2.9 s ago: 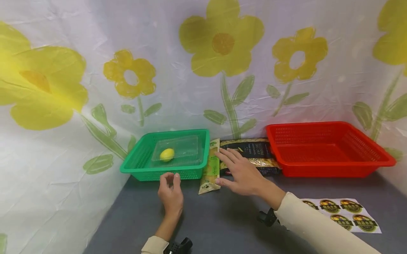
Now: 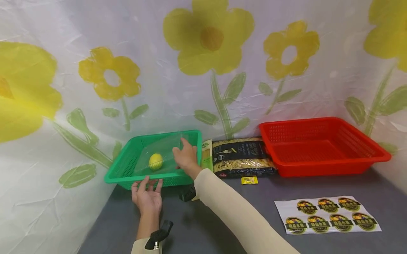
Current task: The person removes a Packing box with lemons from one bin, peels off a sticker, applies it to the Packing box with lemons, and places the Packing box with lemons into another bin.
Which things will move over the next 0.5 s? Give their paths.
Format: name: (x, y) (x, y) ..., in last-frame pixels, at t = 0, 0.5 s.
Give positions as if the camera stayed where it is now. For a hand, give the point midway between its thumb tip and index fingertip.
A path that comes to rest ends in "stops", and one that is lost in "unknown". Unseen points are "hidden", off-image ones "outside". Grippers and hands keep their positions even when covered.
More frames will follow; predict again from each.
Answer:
right hand: (176, 142) (180, 134)

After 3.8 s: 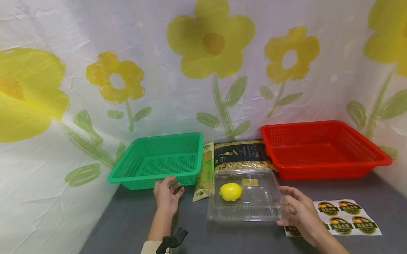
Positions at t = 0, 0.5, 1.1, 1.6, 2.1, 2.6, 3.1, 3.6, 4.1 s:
round black and yellow sticker: (306, 210) (306, 210) (306, 210) (305, 209) (306, 209) (307, 209) (302, 193) (268, 177) (248, 184)
left hand: (166, 176) (194, 185) (205, 190) (208, 190) stops
right hand: (273, 191) (283, 184) (292, 192) (297, 205) (298, 208) (296, 204) (293, 187) (262, 171) (241, 180)

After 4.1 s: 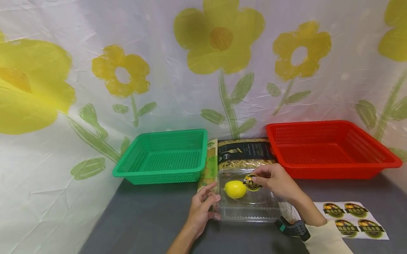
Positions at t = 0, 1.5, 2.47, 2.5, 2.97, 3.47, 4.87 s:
clear plastic box with a lemon: (251, 195) (251, 195) (251, 195) (251, 195) (251, 194) (251, 168) (314, 136)
round black and yellow sticker: (252, 183) (250, 185) (250, 185) (250, 185) (250, 184) (242, 157) (309, 124)
left hand: (213, 188) (214, 188) (214, 187) (214, 187) (211, 188) (205, 168) (274, 130)
right hand: (245, 178) (242, 181) (240, 180) (240, 179) (267, 156) (358, 157) (353, 166)

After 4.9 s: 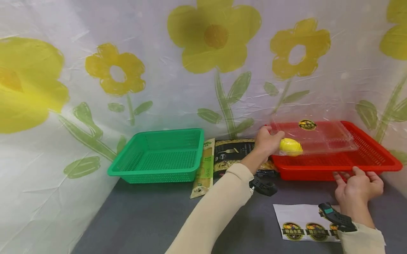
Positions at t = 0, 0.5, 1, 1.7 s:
clear plastic box with a lemon: (312, 137) (308, 147) (312, 150) (311, 152)
round black and yellow sticker: (307, 125) (310, 143) (310, 146) (310, 147)
left hand: (271, 131) (279, 142) (276, 143) (255, 163)

